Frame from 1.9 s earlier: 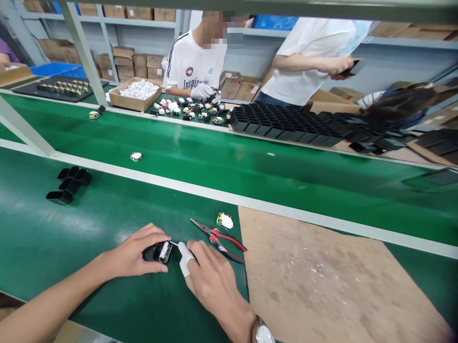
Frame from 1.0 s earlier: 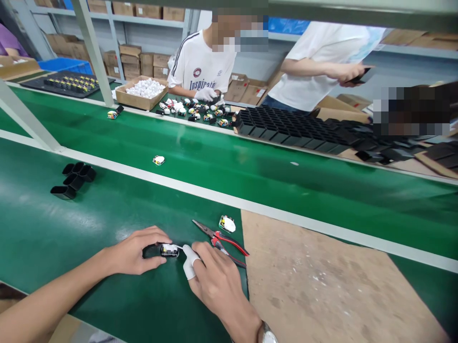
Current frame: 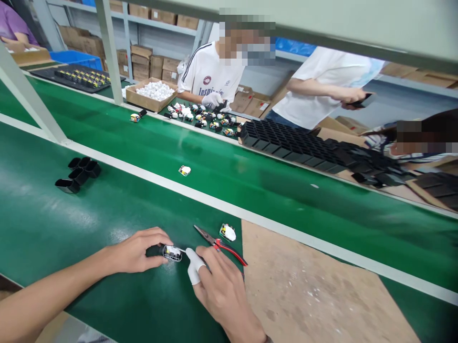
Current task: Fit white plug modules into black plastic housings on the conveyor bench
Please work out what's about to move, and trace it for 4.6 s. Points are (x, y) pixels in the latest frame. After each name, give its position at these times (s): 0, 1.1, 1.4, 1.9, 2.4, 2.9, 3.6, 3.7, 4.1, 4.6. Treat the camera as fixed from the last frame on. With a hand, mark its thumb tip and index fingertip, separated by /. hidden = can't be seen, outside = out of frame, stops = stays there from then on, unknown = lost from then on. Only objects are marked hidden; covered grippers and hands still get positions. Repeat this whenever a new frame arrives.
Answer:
metal tweezers: (182, 251) (183, 239) (177, 232) (168, 226) (166, 225) (173, 238) (182, 252) (181, 252) (178, 251) (183, 250)
white plug module: (185, 171) (185, 171) (185, 171) (230, 182) (211, 196) (197, 210) stops
left hand: (166, 259)/(174, 248) (167, 263)/(174, 246) (168, 221)/(172, 213) (227, 192)/(233, 178) (221, 207)/(221, 191) (171, 259)/(178, 225) (174, 264)/(176, 248) stops
right hand: (201, 264)/(194, 273) (204, 256)/(193, 245) (198, 253)/(188, 241) (182, 250)/(186, 248) (187, 252)/(189, 248) (199, 259)/(191, 258) (198, 263)/(194, 274) (196, 263)/(192, 274) (198, 268)/(191, 280) (202, 264)/(196, 276)

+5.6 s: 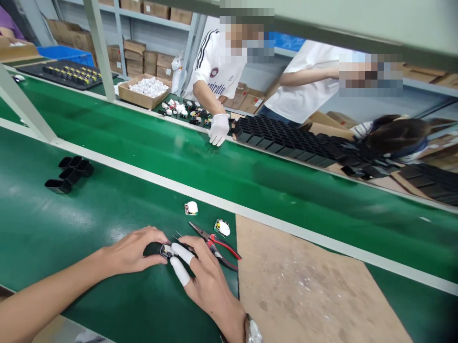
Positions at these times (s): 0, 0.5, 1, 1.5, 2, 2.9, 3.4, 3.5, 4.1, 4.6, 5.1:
black housing with white module: (159, 251) (156, 251) (169, 255) (168, 258) (172, 232) (189, 166) (237, 188) stops
white plug module: (24, 122) (24, 122) (24, 122) (24, 122) (24, 122) (24, 122) (24, 122) (24, 122) (105, 146) (150, 173) (161, 221)
black plastic housing: (58, 187) (58, 187) (58, 187) (58, 187) (58, 187) (58, 187) (58, 187) (58, 187) (58, 187) (58, 187) (72, 193)
left hand: (164, 258)/(169, 244) (161, 257)/(165, 244) (162, 272)/(171, 242) (163, 261)/(169, 251) (160, 226)/(154, 224) (161, 155)/(156, 153) (161, 172)/(153, 170) (149, 163)/(142, 166) (114, 144)/(111, 138) (152, 179)/(155, 166) (104, 185)/(100, 167)
right hand: (180, 257)/(173, 245) (174, 261)/(167, 248) (176, 263)/(178, 248) (177, 264)/(176, 257) (179, 267)/(175, 263) (161, 265)/(163, 267) (162, 264)/(165, 269) (161, 265)/(164, 268) (179, 251)/(178, 250) (190, 248)/(182, 239) (189, 259)/(175, 255)

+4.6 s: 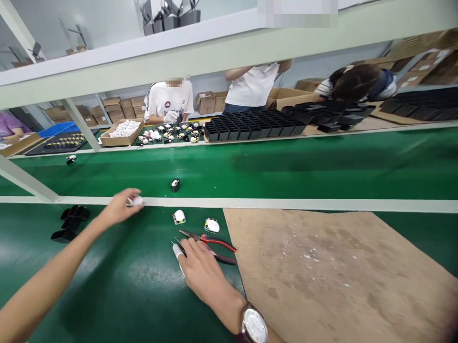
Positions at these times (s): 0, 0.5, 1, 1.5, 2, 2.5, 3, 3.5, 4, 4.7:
white plug module: (136, 201) (154, 240) (153, 244) (151, 268) (154, 273) (156, 266) (155, 261) (155, 261) (156, 262) (157, 265)
black plastic housing: (62, 235) (73, 238) (84, 241) (131, 244) (134, 248) (136, 249) (143, 258) (145, 261) (145, 261) (145, 267)
left hand: (141, 205)/(141, 194) (99, 223)/(94, 210) (93, 243)/(84, 226) (139, 251)/(144, 226) (138, 258)/(144, 231) (144, 264)/(143, 230) (148, 265)/(149, 236) (150, 269)/(151, 238) (150, 268)/(152, 238) (153, 276)/(155, 246)
right hand: (188, 259)/(178, 252) (187, 270)/(173, 270) (160, 264)/(154, 251) (158, 273)/(145, 253) (158, 279)/(146, 259) (163, 270)/(154, 253) (165, 269)/(155, 248) (165, 269)/(154, 246) (163, 269)/(153, 245) (163, 274)/(155, 264)

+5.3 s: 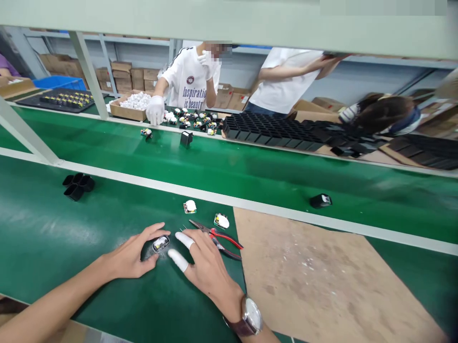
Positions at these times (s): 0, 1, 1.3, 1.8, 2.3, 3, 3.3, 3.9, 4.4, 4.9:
metal tweezers: (183, 229) (170, 239) (163, 241) (173, 244) (178, 238) (174, 234) stops
black plastic housing: (158, 247) (156, 247) (156, 250) (156, 249) (157, 249) (156, 250) (157, 250) (157, 250) (168, 247) (169, 250)
left hand: (155, 254)/(164, 224) (161, 255)/(167, 225) (163, 256)/(170, 228) (162, 254)/(168, 228) (162, 254)/(168, 227) (162, 254)/(170, 229) (163, 255)/(170, 228) (162, 256)/(168, 227) (164, 253)/(171, 239) (165, 257)/(167, 244)
right hand: (177, 249)/(176, 235) (189, 251)/(182, 260) (186, 254)/(180, 266) (192, 254)/(182, 255) (197, 249)/(184, 245) (174, 257)/(165, 244) (176, 257)/(167, 244) (176, 258)/(171, 242) (173, 261)/(175, 230) (168, 257)/(169, 235)

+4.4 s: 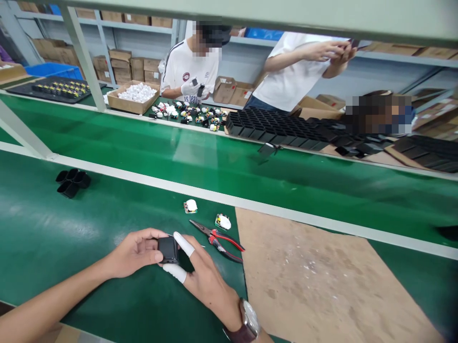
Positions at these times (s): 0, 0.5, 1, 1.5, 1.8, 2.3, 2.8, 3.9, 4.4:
white plug module: hidden hidden hidden hidden hidden hidden hidden (181, 223) (174, 162)
black plastic housing: (167, 250) (168, 252) (165, 249) (166, 262) (168, 254) (167, 253) (169, 254) (182, 227) (172, 167)
left hand: (163, 256)/(170, 240) (164, 260)/(166, 246) (162, 261)/(166, 244) (160, 285)/(165, 254) (163, 269)/(165, 249) (162, 251)/(160, 246) (162, 246)/(161, 248) (149, 214)/(147, 213) (155, 166)/(153, 160)
right hand: (172, 264)/(175, 233) (167, 261)/(169, 237) (165, 258)/(167, 236) (162, 284)/(169, 249) (165, 280)/(170, 247) (163, 273)/(166, 239) (164, 266)/(167, 239) (193, 247)/(183, 233) (191, 244)/(181, 231)

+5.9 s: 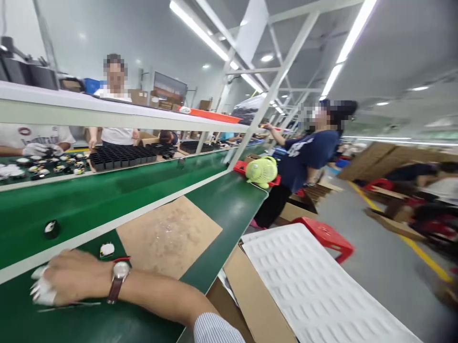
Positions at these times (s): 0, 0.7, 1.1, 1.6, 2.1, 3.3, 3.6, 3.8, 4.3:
white plug module: (39, 276) outside outside outside outside outside outside outside outside
right hand: (38, 296)/(52, 285) outside outside/(27, 338) outside outside outside/(12, 326) outside/(5, 329) outside/(8, 332) outside

